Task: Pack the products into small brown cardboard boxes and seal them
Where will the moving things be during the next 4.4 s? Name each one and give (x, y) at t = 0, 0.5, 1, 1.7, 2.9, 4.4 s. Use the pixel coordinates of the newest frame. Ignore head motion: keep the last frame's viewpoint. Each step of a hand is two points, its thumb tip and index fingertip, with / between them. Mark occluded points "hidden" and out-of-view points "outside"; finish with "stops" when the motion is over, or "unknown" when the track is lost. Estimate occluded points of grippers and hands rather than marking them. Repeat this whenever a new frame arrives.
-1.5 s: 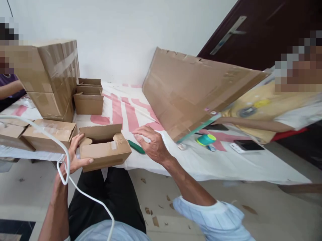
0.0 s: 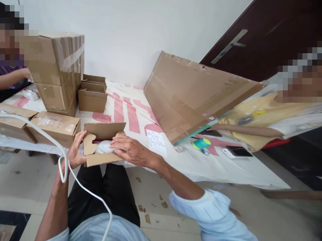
open small brown cardboard box: (104, 144) (105, 144) (106, 144) (107, 147) (111, 151) (111, 151)
pack of wet wipes: (105, 147) (105, 147) (104, 148) (105, 150) (107, 122) (96, 108)
left hand: (95, 156)/(88, 131) (95, 158)/(88, 131) (95, 160)/(88, 132) (95, 166)/(87, 134) (88, 145)/(74, 109) (84, 105)/(88, 109)
right hand: (114, 149)/(110, 152) (114, 149)/(115, 144) (110, 150)/(104, 146) (110, 155)/(101, 147) (113, 125)/(108, 102) (108, 109)/(103, 111)

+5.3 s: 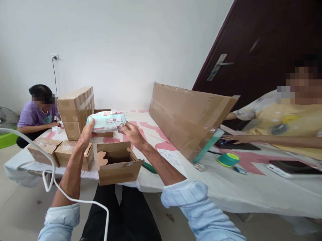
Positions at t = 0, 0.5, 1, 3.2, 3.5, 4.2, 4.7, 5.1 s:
open small brown cardboard box: (118, 165) (118, 165) (118, 165) (158, 160) (143, 144) (104, 137) (105, 134) (105, 133)
pack of wet wipes: (107, 121) (109, 120) (110, 121) (103, 135) (103, 135) hidden hidden hidden
left hand: (91, 119)/(97, 120) (93, 116)/(101, 118) (102, 125)/(95, 112) (111, 146)/(111, 139) (109, 153)/(111, 148) (117, 155)/(113, 151) (116, 157)/(109, 149) (117, 156)/(106, 147)
right hand: (120, 124)/(113, 120) (124, 124)/(116, 118) (124, 127)/(117, 118) (174, 151)/(178, 157) (155, 139)/(159, 144) (108, 126)/(109, 125) (114, 141)/(116, 132) unknown

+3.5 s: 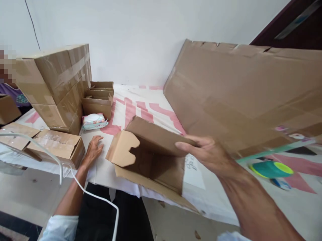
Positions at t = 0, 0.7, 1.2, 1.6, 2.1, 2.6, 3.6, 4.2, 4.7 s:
open small brown cardboard box: (153, 161) (93, 128) (94, 125) (94, 123) (95, 120) (95, 120) (95, 120) (98, 112) (98, 111)
left hand: (101, 145)/(104, 138) (111, 149)/(107, 144) (110, 151)/(102, 140) (111, 149)/(98, 137) (110, 143)/(95, 134) (106, 141)/(92, 133) (107, 134)/(91, 126) (107, 129)/(95, 120) (106, 139)/(97, 128)
right hand: (172, 143)/(176, 149) (100, 111)/(103, 108) (107, 134)/(112, 119) unknown

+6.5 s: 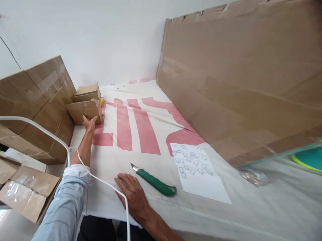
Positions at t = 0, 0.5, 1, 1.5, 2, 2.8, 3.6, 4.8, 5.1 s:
open small brown cardboard box: (85, 116) (86, 112) (87, 104) (87, 112) stops
taped small brown cardboard box: (30, 193) (30, 193) (30, 193) (30, 193) (30, 193) (39, 202) (79, 204) (80, 221) (79, 222)
green utility knife: (155, 181) (155, 181) (155, 181) (155, 181) (143, 177) (143, 189) (138, 195) outside outside
right hand: (118, 188)/(113, 179) (118, 187)/(113, 179) (118, 186)/(113, 179) (121, 182)/(117, 182) (152, 183)/(149, 175) (152, 187)/(149, 179) (152, 187)/(149, 178) (152, 190)/(150, 180) (72, 230)/(72, 218)

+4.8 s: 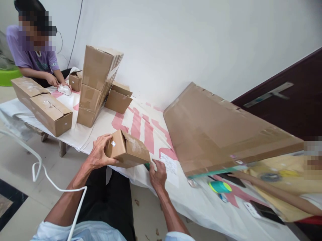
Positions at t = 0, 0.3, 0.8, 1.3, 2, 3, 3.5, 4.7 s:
taped small brown cardboard box: (127, 149) (130, 148) (125, 149) (125, 150) (129, 149) (122, 148) (120, 148) (119, 149)
green utility knife: (148, 166) (148, 166) (148, 166) (148, 166) (148, 166) (148, 166) (147, 160) (127, 134)
left hand: (118, 163)/(115, 137) (124, 164)/(121, 136) (130, 165)/(124, 138) (131, 165)/(125, 138) (119, 162)/(118, 140) (108, 153)/(104, 138) (106, 153)/(105, 135) (104, 153)/(105, 133)
right hand: (154, 161)/(151, 158) (145, 142)/(139, 140) (127, 143)/(125, 145) (127, 144)/(126, 149) (137, 147)/(134, 139) (148, 153)/(145, 150) (148, 165)/(147, 162) (126, 135)/(126, 139)

